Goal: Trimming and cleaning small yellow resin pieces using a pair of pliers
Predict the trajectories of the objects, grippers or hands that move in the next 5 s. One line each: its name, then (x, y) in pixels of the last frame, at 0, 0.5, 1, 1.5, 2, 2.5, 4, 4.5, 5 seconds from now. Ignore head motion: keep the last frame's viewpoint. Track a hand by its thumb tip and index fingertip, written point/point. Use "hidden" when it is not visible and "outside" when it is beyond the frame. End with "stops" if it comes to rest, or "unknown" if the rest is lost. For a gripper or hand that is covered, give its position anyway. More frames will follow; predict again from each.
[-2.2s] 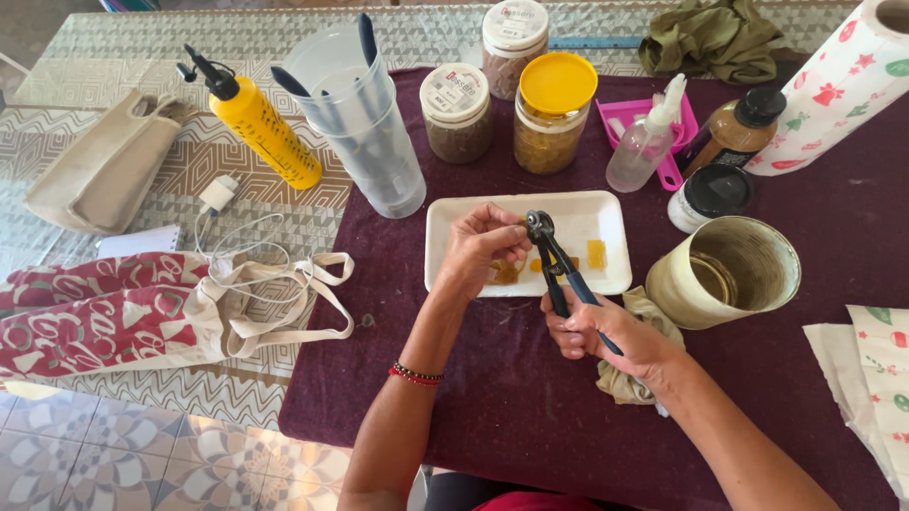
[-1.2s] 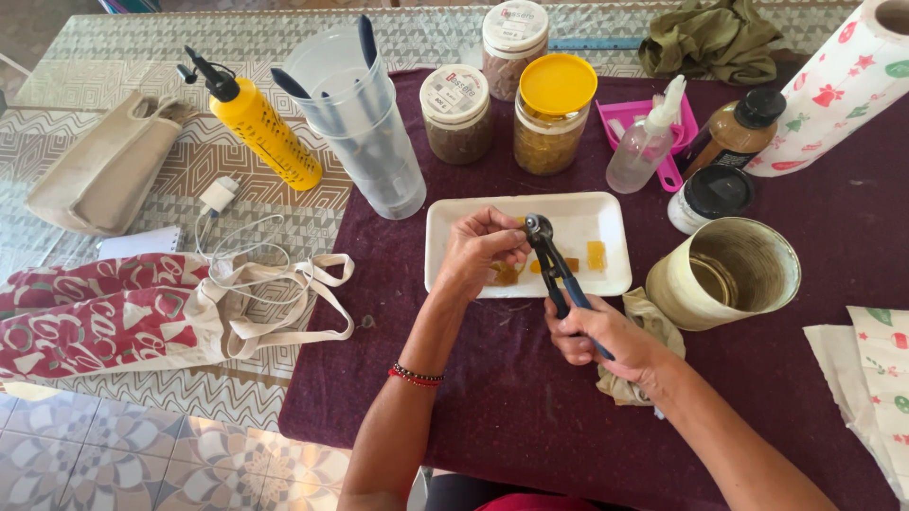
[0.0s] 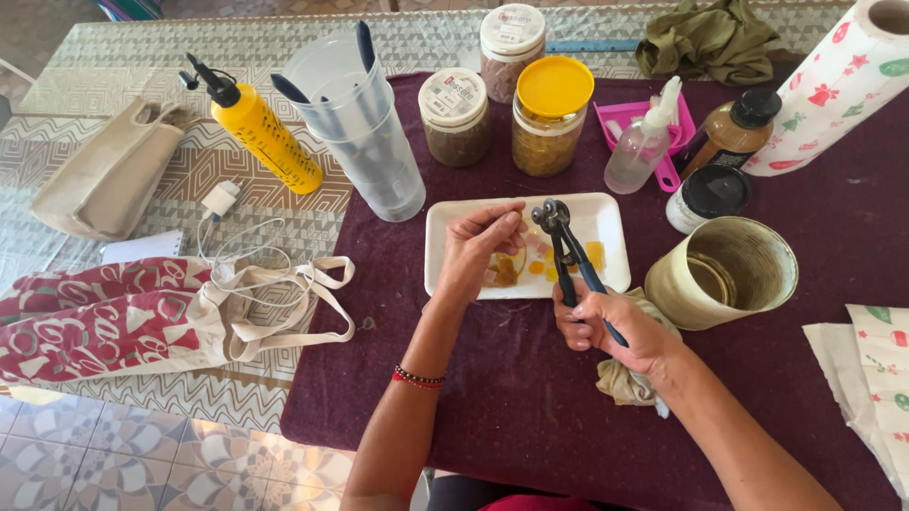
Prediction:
dark-handled nipper pliers: (570, 257) (559, 265) (557, 267) (557, 265) (555, 268) (554, 268) (606, 234) stops
small rounded amber resin piece: (520, 210) (524, 221) (526, 224) (526, 222) (523, 222) (522, 224) (551, 231) (563, 235) (563, 235)
left hand: (516, 216)/(520, 206) (523, 225)/(520, 215) (523, 227)/(522, 219) (523, 225)/(523, 220) (520, 225)/(519, 221) (520, 226)/(520, 222) (548, 233)/(554, 221) (560, 223)/(569, 216) (479, 259)/(490, 243)
right hand: (574, 317)/(550, 300) (568, 328)/(545, 308) (567, 329)/(547, 311) (564, 324)/(543, 308) (566, 331)/(540, 311) (566, 330)/(545, 313) (588, 295)/(579, 272) (595, 291)/(588, 267) (588, 298)/(584, 266)

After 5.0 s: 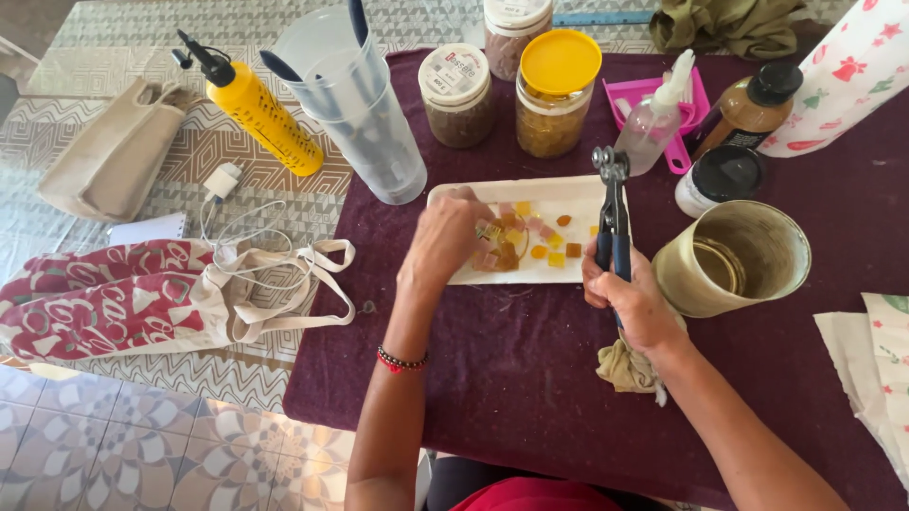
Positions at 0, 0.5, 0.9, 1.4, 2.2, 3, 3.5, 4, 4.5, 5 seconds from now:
dark-handled nipper pliers: (614, 219) (615, 218) (610, 219) (615, 218) (620, 217) (641, 206) (618, 212) (603, 219) (569, 243) (558, 249)
left hand: (479, 245)/(491, 228) (461, 240)/(474, 242) (491, 247)/(517, 222) (492, 263)/(501, 226) (510, 239)/(511, 226) (523, 221)/(524, 205) (504, 237)/(511, 226) (522, 237)/(524, 230) (520, 211)/(515, 186) (525, 215)/(520, 195)
right hand: (588, 286)/(585, 253) (589, 284)/(586, 251) (585, 285)/(581, 253) (588, 284)/(585, 251) (589, 276)/(584, 252) (604, 262)/(604, 235) (593, 273)/(588, 243) (588, 280)/(574, 254) (570, 298)/(550, 287) (564, 306)/(533, 289)

